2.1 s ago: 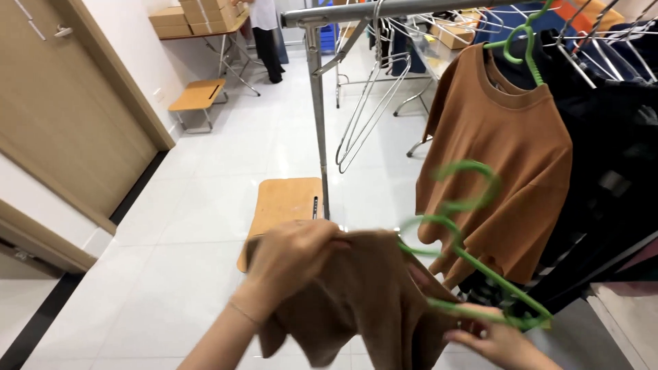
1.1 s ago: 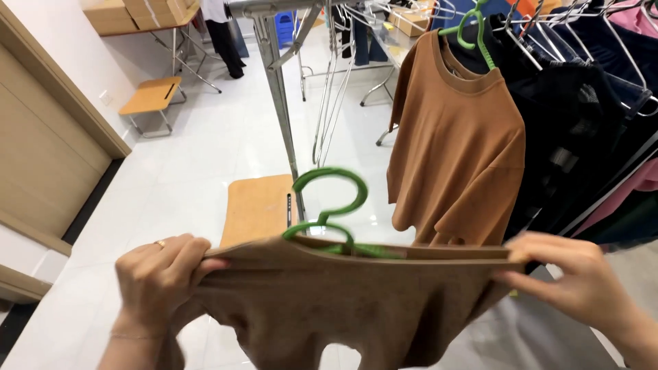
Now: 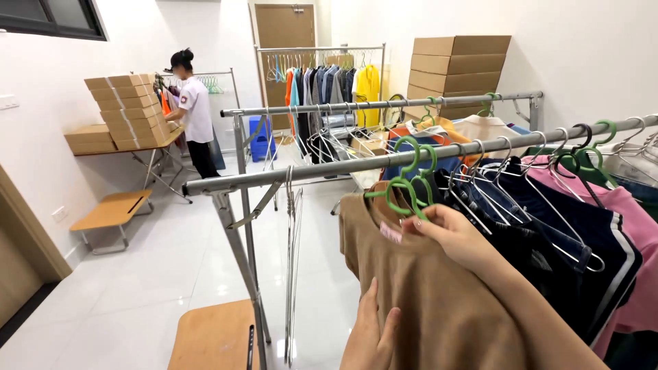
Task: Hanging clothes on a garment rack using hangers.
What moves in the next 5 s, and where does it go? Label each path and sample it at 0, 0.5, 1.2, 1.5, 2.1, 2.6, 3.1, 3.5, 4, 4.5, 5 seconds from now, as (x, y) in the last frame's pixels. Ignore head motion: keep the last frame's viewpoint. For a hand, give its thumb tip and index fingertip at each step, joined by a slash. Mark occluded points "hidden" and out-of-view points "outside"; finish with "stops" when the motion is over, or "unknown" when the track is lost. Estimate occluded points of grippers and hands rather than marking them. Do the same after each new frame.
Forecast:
tan T-shirt with pink label: (432, 298) (426, 315) stops
left hand: (394, 310)/(372, 280) (404, 332)/(403, 314) outside unknown
right hand: (416, 222)/(410, 223) (449, 291)/(445, 253) unknown

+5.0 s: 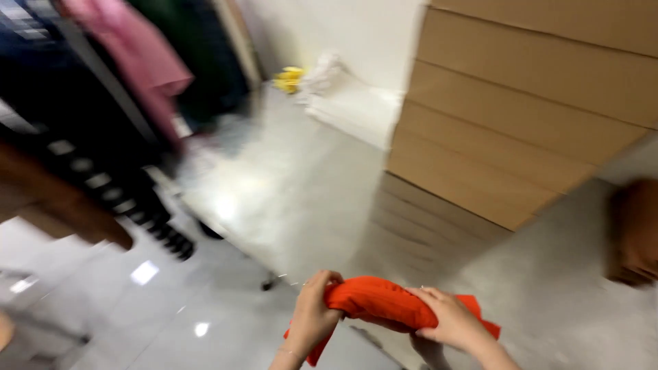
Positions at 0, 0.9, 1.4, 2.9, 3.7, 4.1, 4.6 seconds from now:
orange polo shirt with navy collar: (380, 301) (35, 322) outside outside outside outside outside
left hand: (338, 308)/(343, 287) outside outside outside outside outside outside
right hand: (418, 335)/(407, 289) (135, 256)/(141, 249) (13, 227)/(33, 224) outside outside outside outside

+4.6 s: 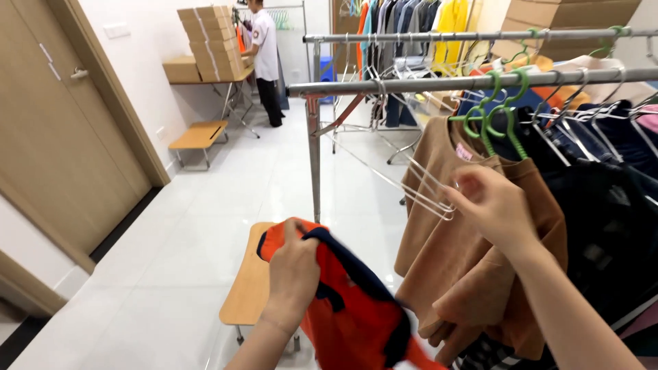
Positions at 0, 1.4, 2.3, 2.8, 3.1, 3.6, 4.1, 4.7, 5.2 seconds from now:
orange polo shirt with navy collar: (350, 308) (361, 322) (377, 361) (373, 358) (395, 353) (464, 364) (459, 231) (437, 234) (437, 234)
silver wire hanger: (396, 164) hidden (469, 319) (379, 307) (409, 306) (510, 285) (473, 142) (452, 138) (452, 138)
left hand: (297, 258)/(313, 258) (368, 292)/(375, 295) (385, 298)/(368, 308) (309, 307)/(318, 309) (318, 297)/(343, 302) (371, 260)/(365, 253) (400, 261)/(393, 240) (431, 255)/(431, 257) outside

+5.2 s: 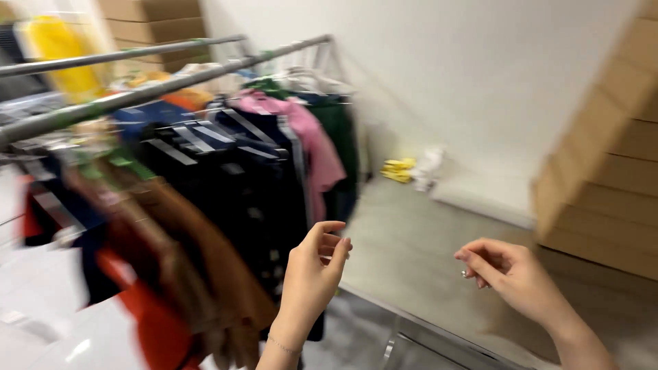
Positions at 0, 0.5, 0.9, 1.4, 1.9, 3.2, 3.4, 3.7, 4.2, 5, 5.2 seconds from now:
brown T-shirt with black label: hidden outside outside outside outside (655, 345) outside outside outside outside outside
left hand: (346, 243)/(347, 231) (601, 290)/(601, 280) outside outside outside outside outside outside outside outside outside
right hand: (464, 257)/(458, 266) outside outside outside outside outside outside outside outside (235, 321)/(229, 331) (187, 343)/(174, 360)

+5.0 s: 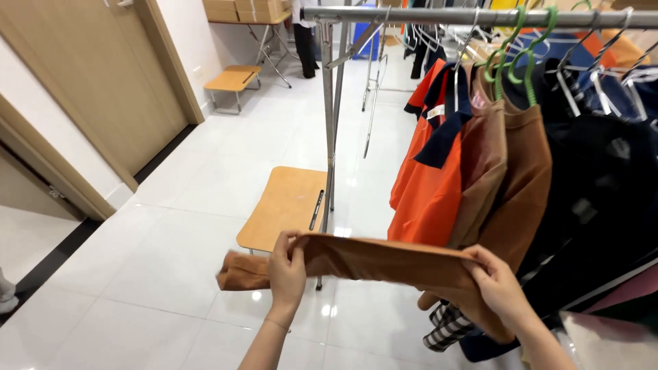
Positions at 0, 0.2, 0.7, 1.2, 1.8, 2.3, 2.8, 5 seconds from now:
brown T-shirt with black label: (380, 262) (359, 258) (341, 241) (331, 274) (339, 271) (327, 285) (333, 255) (311, 255)
silver wire hanger: (374, 98) (374, 98) (374, 98) (374, 98) (374, 98) (374, 98) (374, 98) (400, 252)
left hand: (301, 239)/(304, 240) (288, 214)/(289, 214) (348, 314)/(338, 310) (340, 219)/(336, 216) (331, 269)/(328, 249) (329, 252)/(334, 250) (292, 226)/(294, 229) (293, 189)/(273, 188)
right hand: (467, 262)/(457, 262) (435, 235)/(421, 235) (361, 175)/(358, 182) (355, 362)/(362, 302) (360, 235)/(351, 242) (339, 257)/(355, 236) (373, 195)/(364, 199) (401, 309)/(408, 336)

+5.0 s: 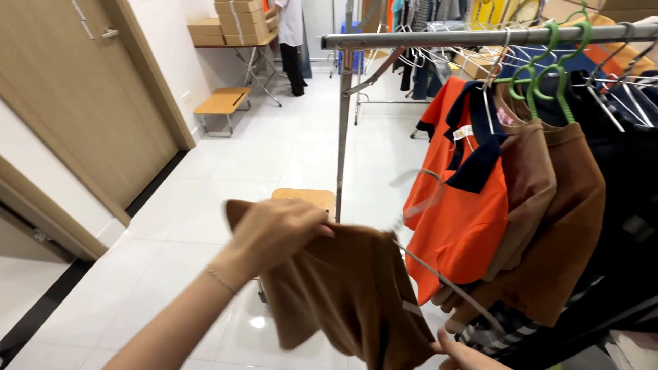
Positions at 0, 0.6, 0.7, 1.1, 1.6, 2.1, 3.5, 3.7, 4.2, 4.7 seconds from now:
brown T-shirt with black label: (344, 293) (358, 311) (380, 306) (433, 295) (443, 214) (423, 191) hidden hidden hidden hidden
silver wire hanger: (427, 277) (415, 272) (435, 258) (466, 231) (450, 112) (446, 100) hidden hidden hidden hidden
left hand: (332, 231)/(310, 231) (316, 244)/(313, 249) (287, 230)/(294, 231) (313, 227)/(316, 231) (376, 211)/(364, 182) (399, 194)/(398, 172) outside outside outside unknown
right hand: (435, 339)/(446, 368) (451, 284)/(470, 292) (476, 271)/(488, 282) (505, 253)/(499, 265) (463, 164)/(467, 157) (454, 156)/(453, 126) unknown

